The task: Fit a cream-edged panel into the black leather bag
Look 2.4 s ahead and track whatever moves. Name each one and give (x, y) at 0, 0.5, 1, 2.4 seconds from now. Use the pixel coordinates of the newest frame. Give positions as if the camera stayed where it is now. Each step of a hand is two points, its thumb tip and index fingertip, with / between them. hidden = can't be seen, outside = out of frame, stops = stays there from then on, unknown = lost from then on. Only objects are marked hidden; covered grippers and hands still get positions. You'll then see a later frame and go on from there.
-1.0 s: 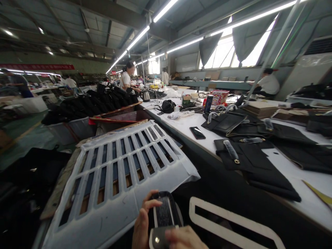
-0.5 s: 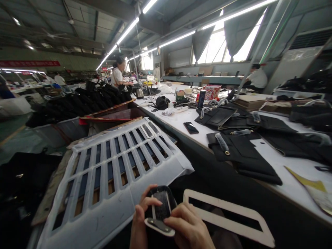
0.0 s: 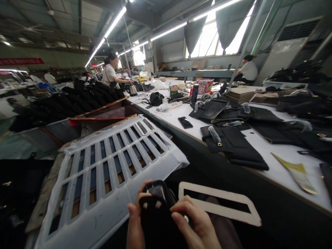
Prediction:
black leather piece with metal fittings: (157, 218) (157, 215) (154, 213) (153, 204)
left hand: (129, 201)/(149, 194) (144, 193)/(146, 185) (141, 193)/(141, 186) (149, 205)/(140, 190)
right hand: (175, 218)/(171, 223) (170, 222)/(175, 230) (167, 218)/(172, 226) (160, 192)/(161, 183)

